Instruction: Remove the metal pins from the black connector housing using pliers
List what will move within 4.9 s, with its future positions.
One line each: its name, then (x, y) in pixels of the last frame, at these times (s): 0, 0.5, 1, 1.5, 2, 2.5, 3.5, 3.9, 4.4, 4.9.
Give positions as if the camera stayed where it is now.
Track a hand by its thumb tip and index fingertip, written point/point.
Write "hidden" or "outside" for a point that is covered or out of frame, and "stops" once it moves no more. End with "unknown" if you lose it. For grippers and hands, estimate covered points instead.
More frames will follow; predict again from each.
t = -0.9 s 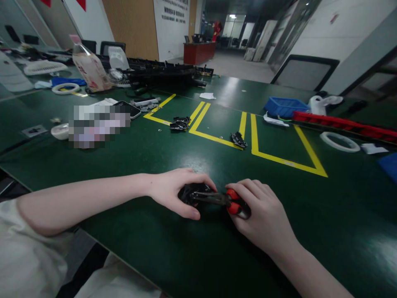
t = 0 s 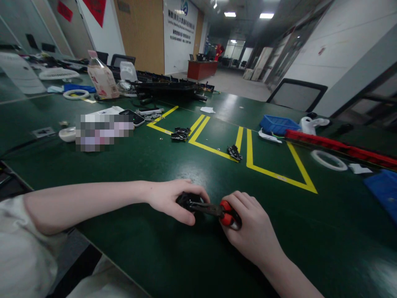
black connector housing: (188, 200) (188, 200) (192, 199) (193, 195) stops
left hand: (196, 233)/(207, 209) (195, 233)/(208, 210) (196, 228)/(213, 198) (199, 230)/(211, 183) (202, 228)/(210, 182) (203, 225)/(209, 180) (204, 227)/(211, 181) (204, 227)/(211, 182) (205, 225)/(212, 179) (206, 221)/(210, 179)

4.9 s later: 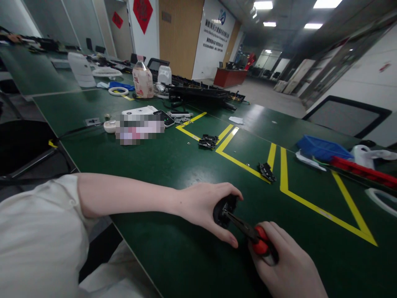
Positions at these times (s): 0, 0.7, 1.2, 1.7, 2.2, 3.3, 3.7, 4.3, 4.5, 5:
left hand: (238, 249)/(242, 200) (236, 250)/(244, 202) (238, 254)/(239, 210) (234, 252)/(244, 204) (236, 258)/(242, 208) (233, 257)/(242, 210) (232, 250)/(244, 206) (234, 253)/(242, 209) (232, 248)/(245, 205) (237, 244)/(244, 203)
right hand: (256, 244)/(253, 236) (255, 247)/(253, 241) (256, 246)/(252, 238) (256, 246)/(253, 241) (262, 249)/(255, 236) (259, 249)/(251, 238) (260, 249)/(251, 239) (258, 250)/(251, 239) (256, 248)/(250, 237) (249, 235)/(252, 225)

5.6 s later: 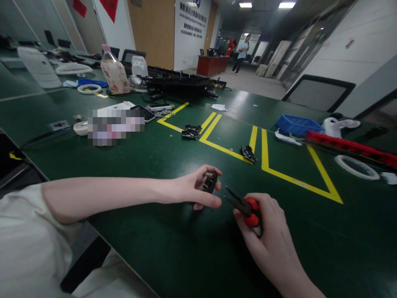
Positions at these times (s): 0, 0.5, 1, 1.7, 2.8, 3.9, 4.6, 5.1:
black connector housing: (210, 183) (212, 187) (212, 188) (213, 194) (209, 191) (211, 200) (215, 197) (214, 201)
red-handled needle-nose pliers: (247, 210) (243, 211) (245, 208) (246, 209) (247, 218) (255, 216) (256, 209) (255, 209)
left hand: (222, 207)/(222, 176) (220, 211)/(223, 177) (218, 206)/(222, 179) (217, 215)/(224, 183) (215, 215)/(232, 181) (216, 230)/(226, 189) (224, 200)/(225, 178) (223, 187)/(226, 195)

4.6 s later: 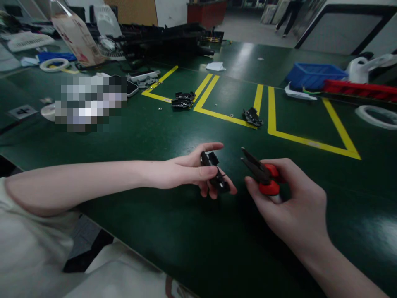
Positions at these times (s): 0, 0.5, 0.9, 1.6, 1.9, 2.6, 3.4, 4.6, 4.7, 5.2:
black connector housing: (214, 170) (212, 173) (196, 172) (196, 180) (196, 183) (195, 188) (194, 188) (194, 190) stops
red-handled needle-nose pliers: (264, 176) (263, 177) (259, 176) (251, 189) (246, 191) (240, 195) stops
left hand: (224, 171)/(225, 147) (221, 157)/(227, 165) (211, 160)/(216, 185) (221, 153)/(222, 187) (221, 155)/(224, 189) (221, 176)/(221, 193) (223, 171)/(218, 193) (224, 172)/(219, 195) (225, 172)/(218, 195) (225, 175)/(216, 196)
right hand: (249, 177)/(254, 170) (250, 178)/(255, 170) (259, 176)/(256, 161) (250, 187)/(247, 171) (246, 190)/(242, 175) (242, 194)/(237, 185) (241, 193)/(238, 184) (239, 196)/(235, 188) stops

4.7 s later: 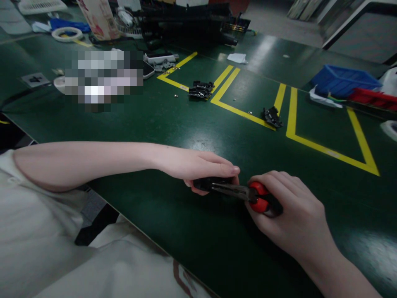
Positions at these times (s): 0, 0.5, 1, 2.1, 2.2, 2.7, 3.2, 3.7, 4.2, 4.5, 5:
black connector housing: (210, 184) (210, 185) (209, 184) (211, 186) (211, 186) (211, 187) (213, 183) (211, 186) (212, 184) (222, 173) (222, 179)
left hand: (248, 170)/(234, 192) (249, 173)/(231, 192) (245, 173)/(232, 192) (240, 178)/(232, 194) (240, 178)/(231, 194) (240, 180)/(231, 195) (240, 177)/(234, 193) (250, 172)/(230, 194) (252, 171)/(233, 197) (244, 196)/(240, 179) (234, 205)/(246, 182)
right hand: (252, 195)/(249, 187) (253, 195)/(249, 185) (252, 195)/(248, 187) (256, 193)/(252, 185) (257, 192)/(253, 186) (257, 191)/(253, 184) (256, 195)/(253, 185) (254, 193)/(252, 185) (232, 203)/(244, 180) (237, 200)/(252, 182) (244, 195)/(254, 182)

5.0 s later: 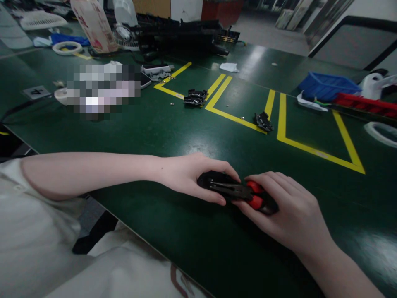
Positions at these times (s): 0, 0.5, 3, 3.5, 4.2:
black connector housing: (216, 182) (214, 184) (225, 167) (226, 171) (224, 165)
red-handled needle-nose pliers: (250, 194) (250, 194) hidden hidden (286, 185)
left hand: (227, 207)/(239, 184) (225, 208)/(234, 186) (232, 199)/(243, 170) (232, 199)/(243, 171) (234, 187)/(246, 165)

